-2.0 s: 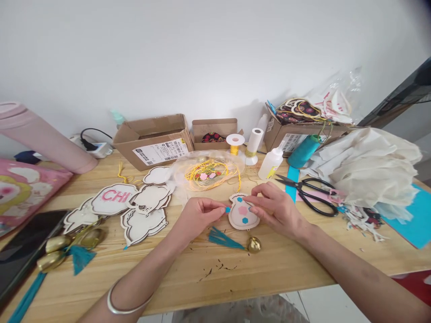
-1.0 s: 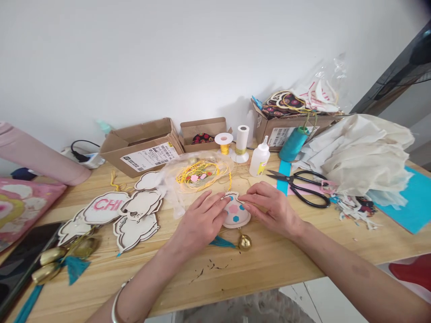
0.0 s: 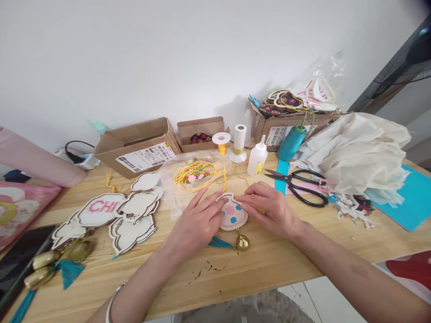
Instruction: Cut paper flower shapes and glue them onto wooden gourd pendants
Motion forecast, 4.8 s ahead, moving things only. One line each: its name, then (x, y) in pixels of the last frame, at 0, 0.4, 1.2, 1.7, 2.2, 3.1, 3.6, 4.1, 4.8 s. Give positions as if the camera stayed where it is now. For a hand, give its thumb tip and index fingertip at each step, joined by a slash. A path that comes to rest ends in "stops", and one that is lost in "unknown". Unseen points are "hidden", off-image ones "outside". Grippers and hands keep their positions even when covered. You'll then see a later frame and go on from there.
left hand: (222, 217)/(225, 216) (221, 218)/(224, 221) (211, 225)/(222, 217) (212, 232)/(223, 222) (213, 236)/(225, 217) (220, 233)/(225, 218) (219, 235)/(225, 217) (217, 232)/(223, 208) (219, 231)/(220, 200)
right hand: (243, 206)/(235, 201) (242, 204)/(234, 201) (241, 231)/(230, 197) (238, 226)/(229, 199) (239, 226)/(230, 199) (240, 226)/(232, 208) (240, 228)/(231, 208) (239, 228)/(227, 205) (231, 222)/(221, 203)

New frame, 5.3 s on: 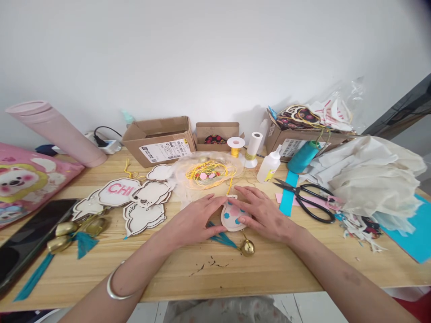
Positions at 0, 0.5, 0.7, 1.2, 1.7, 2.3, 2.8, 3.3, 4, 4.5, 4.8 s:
left hand: (226, 230)/(230, 201) (226, 230)/(229, 201) (227, 230)/(232, 204) (225, 230)/(231, 211) stops
right hand: (238, 218)/(228, 198) (238, 222)/(227, 203) (244, 219)/(232, 206) (248, 219)/(237, 209) (247, 224)/(240, 212) (248, 225)/(240, 214) (246, 225)/(238, 213) (246, 224)/(238, 211) (246, 232)/(236, 221) (246, 232)/(234, 217) (244, 227)/(234, 212)

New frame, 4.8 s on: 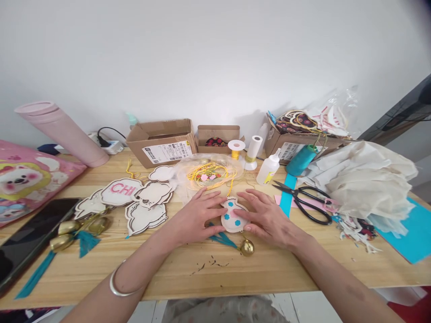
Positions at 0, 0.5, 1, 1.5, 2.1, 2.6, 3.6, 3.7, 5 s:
left hand: (225, 229)/(233, 214) (224, 231)/(232, 213) (225, 230)/(232, 213) (225, 231)/(232, 214) (224, 230)/(232, 213) (225, 230)/(232, 213) (222, 220)/(226, 199) (218, 210)/(221, 193) (225, 250)/(230, 218)
right hand: (244, 227)/(234, 213) (236, 224)/(230, 206) (237, 220)/(231, 204) (235, 221)/(230, 203) (238, 222)/(230, 207) (239, 233)/(228, 217) (241, 233)/(228, 217) (243, 228)/(228, 206) (227, 223)/(221, 198)

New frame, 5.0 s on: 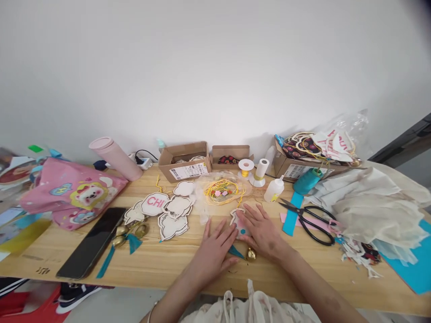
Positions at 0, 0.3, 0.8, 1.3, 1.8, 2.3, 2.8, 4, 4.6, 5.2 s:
left hand: (236, 260)/(240, 232) (237, 256)/(240, 232) (236, 254)/(239, 233) (236, 251)/(239, 232) (236, 251)/(238, 232) (226, 240)/(229, 227) (227, 241)/(232, 236) unknown
right hand: (238, 237)/(233, 214) (245, 228)/(237, 209) (247, 222)/(238, 207) (243, 224)/(238, 212) (245, 229)/(238, 215) (260, 218)/(253, 214) (250, 241)/(241, 232) (253, 261)/(248, 219) (291, 234)/(290, 231) (286, 224)/(283, 226)

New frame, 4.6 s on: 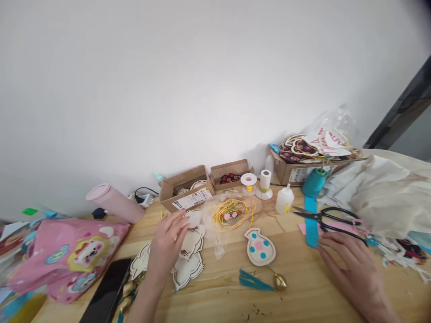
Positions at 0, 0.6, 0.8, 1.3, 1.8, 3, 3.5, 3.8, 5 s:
left hand: (187, 225)/(190, 221) (221, 208)/(225, 214) (222, 210)/(225, 214) (220, 210)/(224, 213) (219, 213)/(222, 215) (287, 247)/(291, 250) (281, 249)/(287, 254) (277, 250)/(284, 260) (291, 256)/(296, 266)
right hand: (320, 248)/(317, 244) (311, 238)/(308, 240) (310, 237)/(307, 239) (310, 236)/(307, 239) (309, 235)/(307, 239) (293, 247)/(283, 244) (291, 247)/(281, 248) (287, 248)/(279, 252) (299, 255)/(296, 261)

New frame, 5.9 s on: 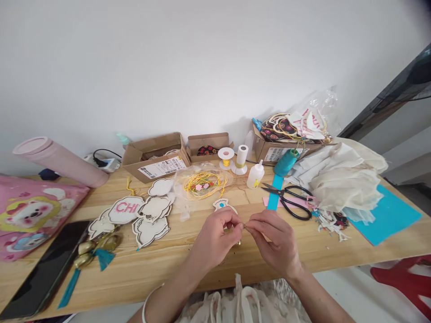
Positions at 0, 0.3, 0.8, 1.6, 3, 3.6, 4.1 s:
right hand: (251, 225)/(244, 229) (249, 224)/(249, 229) (250, 224)/(247, 228) (251, 227)/(243, 229) (246, 226)/(243, 234) (243, 226)/(243, 230) (240, 224)/(242, 230)

